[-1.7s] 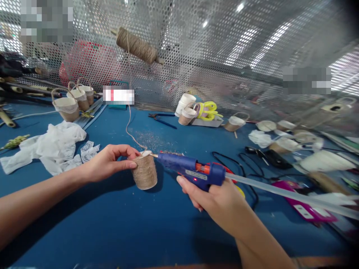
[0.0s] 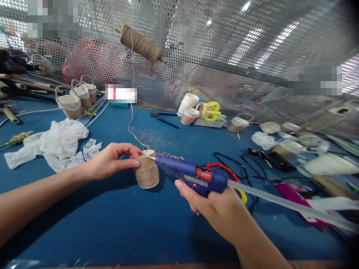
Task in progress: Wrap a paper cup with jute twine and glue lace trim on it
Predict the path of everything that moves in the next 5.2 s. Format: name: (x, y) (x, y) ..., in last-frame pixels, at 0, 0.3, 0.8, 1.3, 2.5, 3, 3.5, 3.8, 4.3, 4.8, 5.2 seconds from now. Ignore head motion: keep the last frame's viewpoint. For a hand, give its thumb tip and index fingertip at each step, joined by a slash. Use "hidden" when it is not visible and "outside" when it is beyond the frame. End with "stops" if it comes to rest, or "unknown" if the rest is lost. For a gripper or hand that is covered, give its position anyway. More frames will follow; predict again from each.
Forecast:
twine-wrapped paper cup: (147, 170) (147, 170) (147, 170) (145, 171) (143, 182) (144, 182) (145, 183) (145, 183) (144, 183) (142, 180) (140, 174)
blue hot glue gun: (196, 175) (198, 173) (199, 161) (186, 138) (183, 146) stops
jute twine strand: (130, 125) (130, 125) (130, 125) (130, 125) (147, 122) (151, 122) stops
left hand: (140, 162)/(135, 164) (141, 162)/(133, 163) (141, 163)/(134, 165) (142, 169)/(138, 170) (140, 173)/(137, 174) (140, 174)/(137, 175) (140, 176)/(137, 177) (139, 176)/(137, 177) (138, 175)/(135, 175) (141, 173)/(149, 164) (142, 178)/(150, 161)
right hand: (178, 187)/(186, 202) (178, 180)/(193, 198) (181, 168)/(184, 180) (180, 142)/(182, 146) (161, 168)/(167, 176) (164, 170)/(168, 180) (163, 167)/(164, 174) (162, 167)/(163, 170) (161, 169)/(156, 171) (161, 168)/(157, 169) (159, 170)/(154, 171)

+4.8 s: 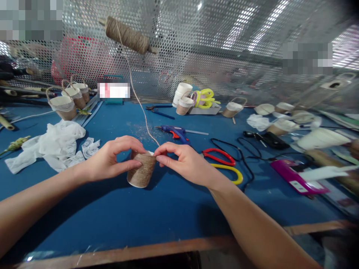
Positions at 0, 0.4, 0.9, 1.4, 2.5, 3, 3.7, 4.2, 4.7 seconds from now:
twine-wrapped paper cup: (141, 170) (138, 165) (144, 165) (146, 166) (146, 172) (144, 172) (143, 172) (142, 172) (150, 187)
jute twine strand: (144, 114) (144, 114) (146, 112) (146, 112) (146, 112) (143, 112) (143, 111) (143, 111) (139, 121)
left hand: (140, 163)/(146, 154) (141, 168)/(147, 151) (134, 142)/(130, 143) (153, 168)/(150, 158) (146, 161)/(140, 162) (145, 160)/(139, 162) (142, 162)/(138, 163) (141, 159)/(137, 163) (145, 169)/(140, 172)
right hand: (158, 157)/(154, 159) (157, 159)/(152, 160) (160, 160)/(155, 161) (159, 160)/(154, 163) (158, 169)/(154, 158) (152, 165)/(148, 159) (151, 161)/(146, 159) (152, 163)/(147, 158) (163, 146)/(157, 150)

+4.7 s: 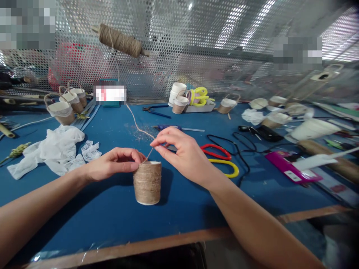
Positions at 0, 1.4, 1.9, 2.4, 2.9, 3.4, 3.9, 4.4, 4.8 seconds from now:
twine-wrapped paper cup: (148, 183) (143, 166) (138, 157) stops
blue hot glue gun: (168, 129) (174, 132) (188, 117) (178, 151) (178, 153) (178, 153) (181, 152) (180, 152) (182, 149)
jute twine strand: (135, 122) (124, 116) stops
left hand: (142, 166)/(138, 169) (132, 156)/(132, 158) (131, 147)/(129, 151) (133, 145)/(130, 149) (134, 146)/(132, 150) (133, 146)/(132, 150) stops
right hand: (159, 144)/(153, 148) (176, 139)/(181, 143) (178, 130)/(179, 130) (164, 159)/(173, 171) (164, 162)/(163, 165) (164, 161)/(163, 165) (167, 161)/(172, 171) (167, 161)/(173, 172) (169, 157)/(176, 168)

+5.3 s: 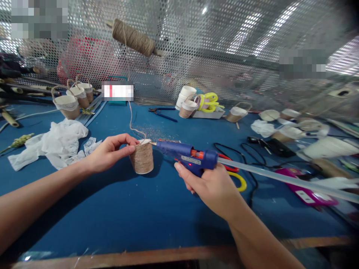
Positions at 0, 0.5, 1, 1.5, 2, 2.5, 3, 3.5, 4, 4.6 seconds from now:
twine-wrapped paper cup: (142, 158) (142, 158) (142, 157) (142, 161) (143, 172) (144, 176) (145, 178) (144, 179) stops
blue hot glue gun: (190, 157) (189, 158) (191, 143) (180, 131) (181, 133) (182, 137) stops
jute twine strand: (131, 116) (131, 116) (131, 116) (131, 116) (133, 116) (143, 114) (144, 115) stops
left hand: (137, 148)/(133, 151) (137, 148)/(134, 151) (137, 146)/(133, 151) (136, 151)/(136, 154) (139, 158)/(137, 163) (144, 159)/(139, 162) (143, 161)/(139, 165) (143, 160)/(139, 164) (143, 168)/(146, 164) (146, 165)/(143, 171)
right hand: (176, 165)/(186, 181) (176, 165)/(186, 179) (180, 151)/(179, 160) (177, 131)/(180, 140) (153, 137)/(144, 145) (162, 159)/(164, 166) (162, 160)/(164, 164) (160, 164)/(156, 164) (158, 168)/(156, 172) (154, 169)/(154, 174)

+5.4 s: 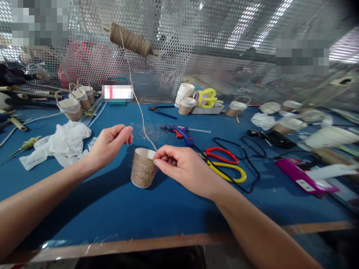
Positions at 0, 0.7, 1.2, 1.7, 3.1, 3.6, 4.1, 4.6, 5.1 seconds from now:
jute twine strand: (142, 115) (141, 116) (142, 116) (141, 116) (141, 116) (141, 116) (150, 112) (134, 110) (134, 110)
left hand: (130, 128)/(127, 144) (126, 129)/(125, 136) (135, 136)/(134, 136) (135, 118)/(127, 135) (151, 164)/(150, 157) (149, 157)/(147, 161) (147, 156)/(144, 157) (147, 153)/(142, 157) (141, 153)/(137, 158)
right hand: (156, 160)/(154, 166) (156, 162)/(155, 169) (156, 162)/(155, 168) (157, 162)/(155, 166) (157, 159)/(155, 164) (156, 159)/(154, 163) (163, 153)/(158, 149) (194, 140)/(194, 142) (207, 154)/(210, 159)

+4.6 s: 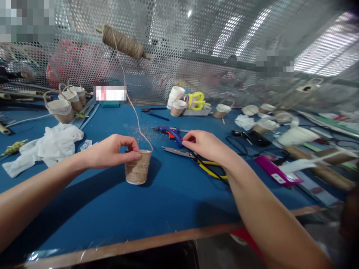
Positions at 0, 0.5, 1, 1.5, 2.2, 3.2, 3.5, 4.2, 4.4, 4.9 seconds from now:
twine-wrapped paper cup: (137, 167) (135, 167) (136, 166) (136, 167) (137, 165) (131, 170) (123, 172) (123, 160) (124, 153) (125, 150)
blue hot glue gun: (172, 133) (172, 133) (174, 127) (173, 124) stops
scissors with red and yellow handles: (196, 157) (196, 157) (197, 157) (198, 158) (195, 151) (185, 143) (178, 153) (182, 161) stops
left hand: (142, 155)/(137, 158) (136, 154)/(131, 159) (136, 155)/(133, 161) (136, 157)/(133, 162) (131, 154)/(128, 158) (119, 154)/(117, 155) (110, 151)/(105, 154) (120, 144)/(116, 147) (120, 140)/(117, 142) (121, 138)/(119, 141)
right hand: (186, 141)/(185, 142) (197, 154)/(200, 158) (179, 133)/(181, 131) (196, 150)/(188, 145) (201, 156)/(193, 148) (178, 158)/(171, 139) (166, 174)/(165, 147) (170, 175)/(169, 156) (170, 177)/(169, 157) (172, 175)/(171, 157)

